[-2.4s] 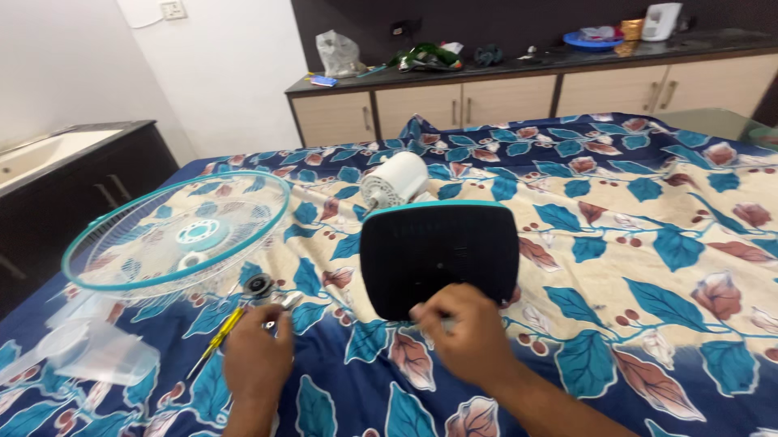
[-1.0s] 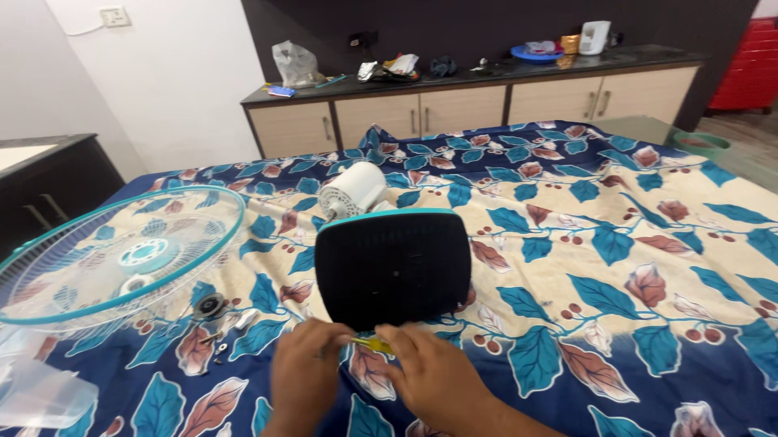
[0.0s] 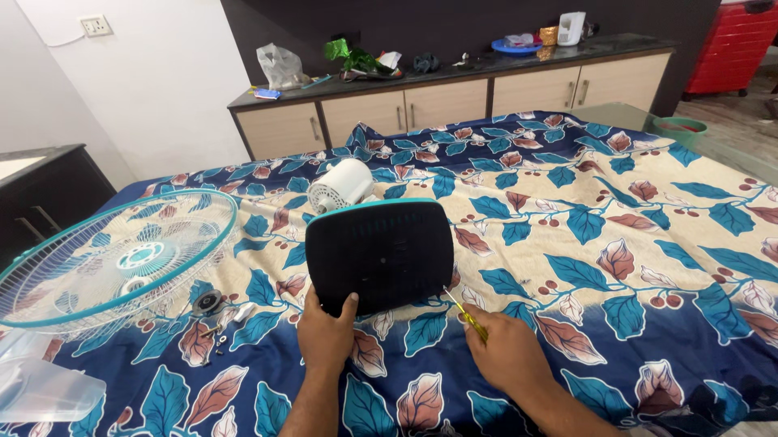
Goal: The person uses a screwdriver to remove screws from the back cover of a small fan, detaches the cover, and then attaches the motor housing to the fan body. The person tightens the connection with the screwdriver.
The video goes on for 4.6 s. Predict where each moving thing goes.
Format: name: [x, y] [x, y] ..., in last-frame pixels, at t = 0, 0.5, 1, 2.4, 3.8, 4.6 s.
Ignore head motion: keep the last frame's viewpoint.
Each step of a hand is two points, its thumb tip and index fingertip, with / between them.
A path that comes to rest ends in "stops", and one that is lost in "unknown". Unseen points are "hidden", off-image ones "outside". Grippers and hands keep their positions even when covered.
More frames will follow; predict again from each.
left hand: [353, 295]/[322, 278] [357, 298]/[329, 283] [359, 298]/[332, 289] stops
right hand: [466, 325]/[463, 303] [469, 313]/[485, 308] [464, 307]/[476, 309] [459, 310]/[466, 311] [463, 303]/[470, 296] [469, 293]/[464, 300]

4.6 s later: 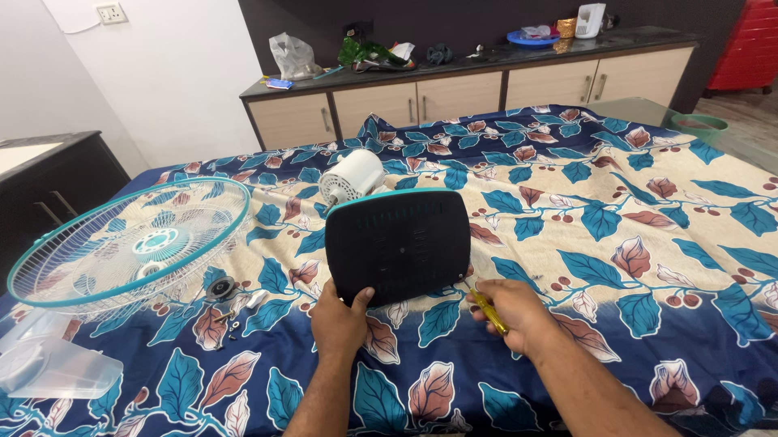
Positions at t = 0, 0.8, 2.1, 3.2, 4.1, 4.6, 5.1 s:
yellow-handled screwdriver: [481, 303] [488, 303] [484, 296] [474, 292] [544, 257] [572, 259] hidden
right hand: [480, 287]/[474, 293] [487, 310]/[488, 293] [481, 300]/[483, 304] [473, 303]/[480, 303] [532, 261]/[542, 254] [565, 265]/[573, 249] [546, 273]/[548, 271]

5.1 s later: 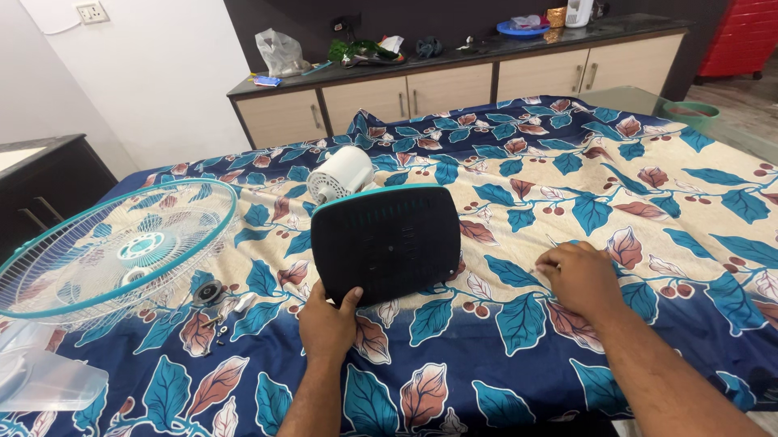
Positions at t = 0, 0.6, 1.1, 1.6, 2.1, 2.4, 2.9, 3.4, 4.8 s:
yellow-handled screwdriver: hidden hidden [573, 262] [573, 262] [573, 262] [573, 262] [573, 262] hidden [572, 229]
small silver screw: hidden [519, 232] [444, 202] [439, 199] [439, 199] [440, 200] hidden hidden [437, 193]
left hand: [361, 289]/[337, 282] [348, 280]/[333, 276] stops
right hand: [540, 267]/[541, 265] [523, 235]/[522, 227] [447, 202]/[452, 198] [439, 199]/[445, 196] [438, 200]/[444, 198] [439, 202]/[446, 200] [435, 193]/[436, 179] [434, 192]/[429, 186] [563, 235]/[575, 231]

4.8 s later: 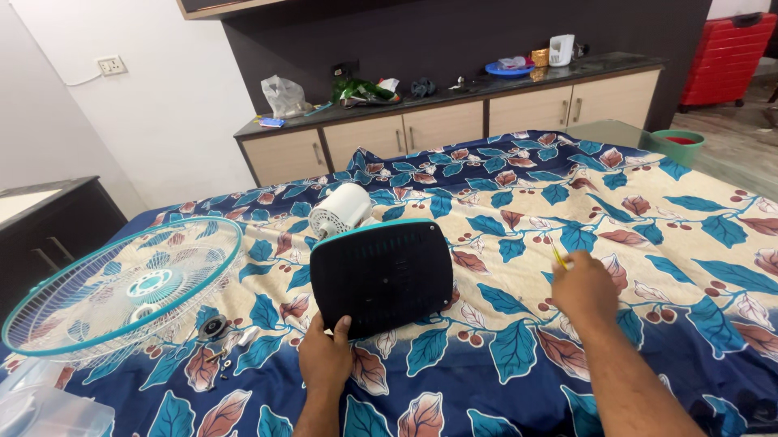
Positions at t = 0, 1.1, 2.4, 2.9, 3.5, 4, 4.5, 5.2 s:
yellow-handled screwdriver: [559, 259] [449, 247] [443, 236] [442, 228] [439, 229] [442, 230] [449, 234] [381, 307]
fan body with black and teal base and white motor: [379, 262] [377, 264] [378, 263] [380, 261] [379, 263] [378, 261] [377, 260] [328, 259]
small silver screw: [432, 227] [429, 228] [430, 226] [429, 223] [428, 224] [428, 222] [428, 219] [366, 245]
left hand: [347, 315]/[331, 311] [350, 311]/[322, 302] [346, 288]/[311, 252] [347, 287]/[310, 251] [347, 288]/[312, 252] [347, 289]/[309, 253] [347, 289]/[312, 253] [294, 267]/[269, 249]
right hand: [552, 264]/[564, 260] [454, 253]/[454, 244] [445, 240]/[464, 243] [444, 232]/[464, 229] [448, 232]/[456, 225] [447, 239]/[457, 229] [450, 223]/[446, 240] [388, 305]/[388, 307]

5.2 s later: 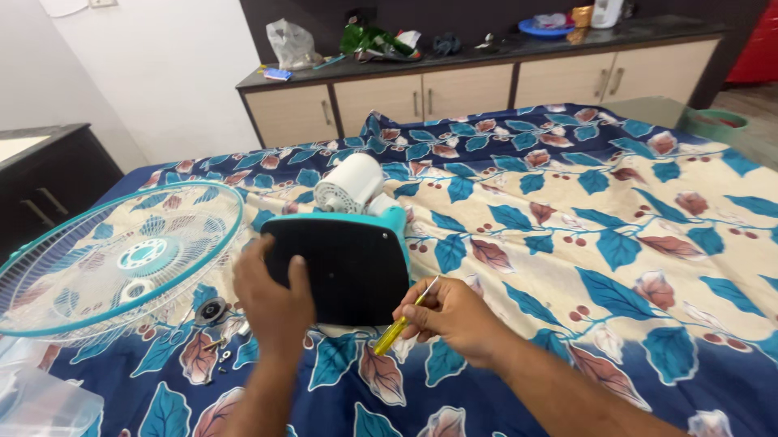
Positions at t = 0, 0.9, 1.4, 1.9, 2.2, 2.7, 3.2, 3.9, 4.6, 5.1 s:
yellow-handled screwdriver: [404, 319] [364, 277] [372, 277] [371, 278] [380, 282] [375, 274] [385, 273] [384, 282] [390, 276] [393, 264]
small silver screw: [385, 235] [394, 242] [397, 242] [396, 241] [400, 245] stops
left hand: [300, 258]/[270, 237] [366, 290]/[360, 286] [374, 288]/[368, 284] [374, 290]/[373, 293] [371, 286]/[386, 294] [385, 271]/[373, 270] [388, 278]/[378, 273] [387, 290]/[384, 285] [389, 274]/[401, 283] [386, 283]/[384, 272]
right hand: [408, 309]/[407, 310] [389, 258]/[382, 223] [390, 260]/[384, 224] [391, 259]/[384, 224] [399, 265]/[386, 229] [402, 267]/[390, 231] [396, 256]/[389, 232] [400, 269]/[386, 230] [402, 257]/[388, 231] [405, 259]/[387, 233]

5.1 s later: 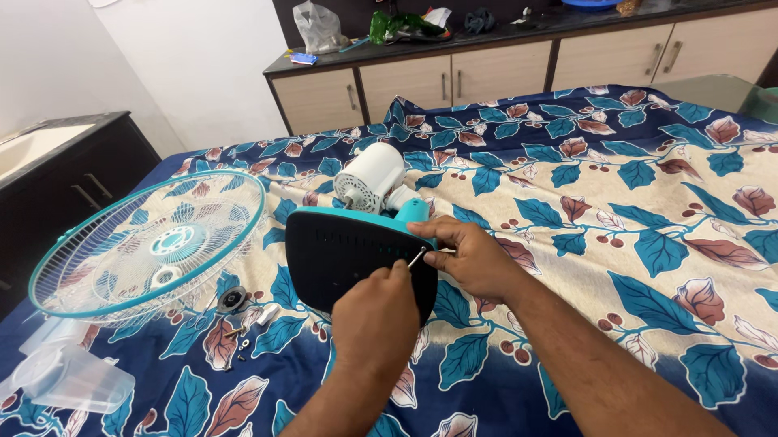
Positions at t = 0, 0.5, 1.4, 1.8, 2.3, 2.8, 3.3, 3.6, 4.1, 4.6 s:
yellow-handled screwdriver: [410, 266] [362, 277] [291, 323] [317, 336] [316, 334] [328, 344] stops
fan body with black and teal base and white motor: [365, 249] [360, 249] [407, 257] stops
small silver screw: [423, 249] [480, 223] stops
left hand: [403, 284]/[401, 272] [370, 275]/[365, 260] [308, 315]/[304, 313] [331, 328]/[314, 322] [321, 343]/[307, 319] [338, 343]/[328, 334] [361, 352]/[356, 336] [363, 357]/[383, 370] [316, 363]/[326, 373] [192, 359]/[189, 360]
right hand: [424, 259]/[405, 231] [410, 299]/[430, 222] [568, 268]/[568, 250] [619, 318]/[621, 304] [611, 330]/[620, 326] [582, 304]/[590, 297] [508, 323]/[511, 317] [366, 385]/[371, 376] [323, 377]/[323, 370] [373, 341]/[380, 340]

